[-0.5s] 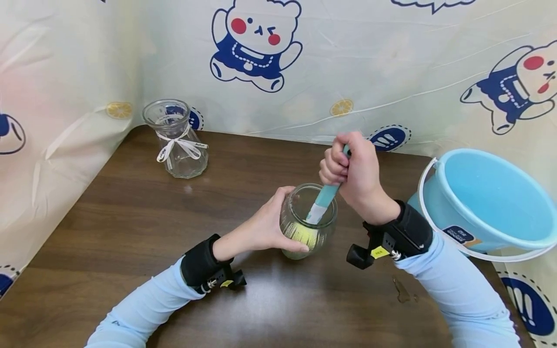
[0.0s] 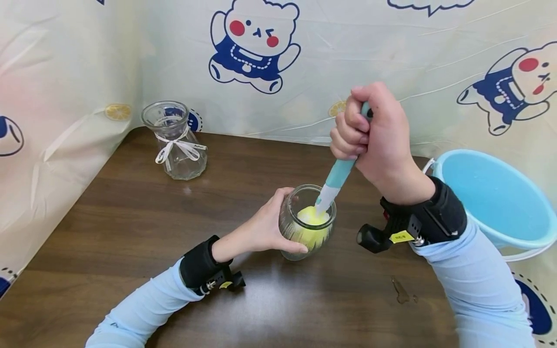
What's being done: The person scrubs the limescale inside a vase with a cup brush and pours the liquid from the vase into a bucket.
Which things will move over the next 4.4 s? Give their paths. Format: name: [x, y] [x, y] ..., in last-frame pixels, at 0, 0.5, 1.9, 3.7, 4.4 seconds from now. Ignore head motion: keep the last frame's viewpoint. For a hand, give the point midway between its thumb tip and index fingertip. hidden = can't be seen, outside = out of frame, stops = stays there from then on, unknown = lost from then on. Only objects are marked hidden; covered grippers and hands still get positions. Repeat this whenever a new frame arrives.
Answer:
teal cup brush with yellow sponge head: [336, 180] [319, 163] [299, 196] [318, 193] [317, 203]
right hand: [352, 110] [304, 80] [265, 153] [305, 150] [284, 171]

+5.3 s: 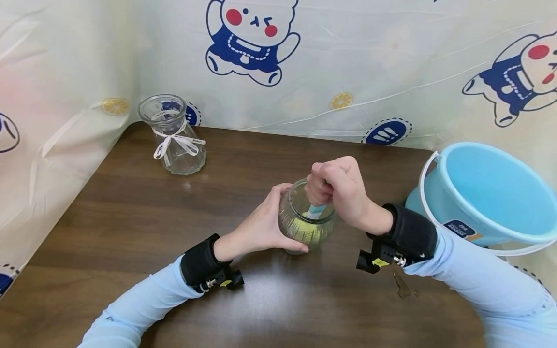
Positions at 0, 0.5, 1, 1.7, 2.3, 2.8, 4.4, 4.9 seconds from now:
teal cup brush with yellow sponge head: [317, 209] [315, 214] [321, 212] [342, 201] [320, 207] [313, 208] [319, 192] [311, 206]
right hand: [319, 180] [323, 188] [334, 182] [401, 189] [345, 185] [328, 183] [334, 158] [309, 179]

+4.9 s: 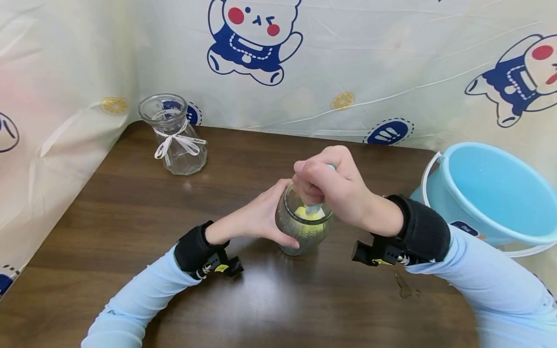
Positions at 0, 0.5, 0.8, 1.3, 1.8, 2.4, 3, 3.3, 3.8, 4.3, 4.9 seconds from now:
teal cup brush with yellow sponge head: [314, 207] [309, 211] [317, 201] [327, 189] [323, 177] [310, 199] [318, 197] [337, 170] [339, 163] [323, 187] [319, 197]
right hand: [311, 180] [308, 181] [326, 163] [350, 146] [313, 120] [303, 153] [320, 147] [352, 98] [362, 89] [341, 127] [333, 147]

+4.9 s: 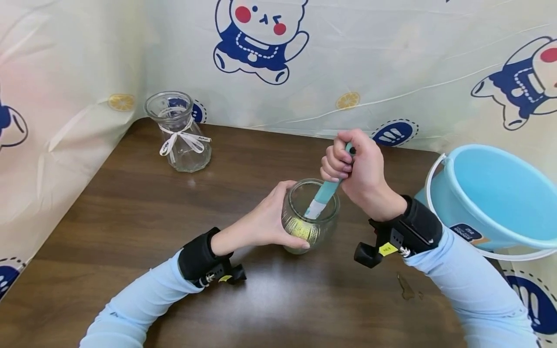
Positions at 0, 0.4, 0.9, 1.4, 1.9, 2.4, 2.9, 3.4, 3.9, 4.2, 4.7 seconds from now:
teal cup brush with yellow sponge head: [324, 196] [342, 183] [366, 169] [340, 191] [319, 205] [345, 194] [370, 183] [368, 192] [326, 204] [312, 211] [324, 208]
right hand: [339, 146] [380, 124] [444, 99] [385, 138] [340, 164] [401, 147] [464, 140] [468, 180] [367, 194] [331, 194] [357, 190]

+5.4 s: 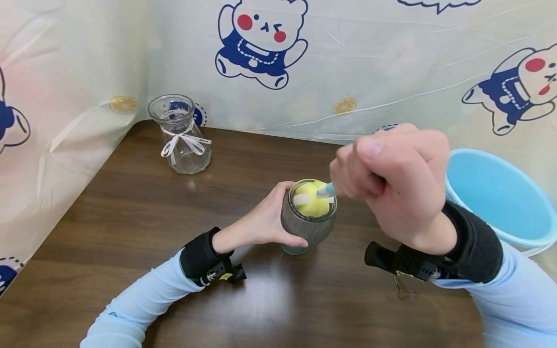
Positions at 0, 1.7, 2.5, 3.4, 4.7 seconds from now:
teal cup brush with yellow sponge head: [331, 189] [313, 196] [317, 196] [342, 159] [332, 173]
right hand: [374, 168] [296, 160] [310, 153] [362, 85] [359, 110]

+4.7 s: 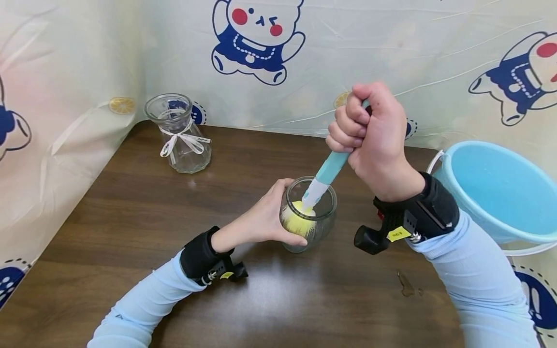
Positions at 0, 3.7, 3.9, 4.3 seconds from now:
teal cup brush with yellow sponge head: [328, 172] hidden hidden [427, 169]

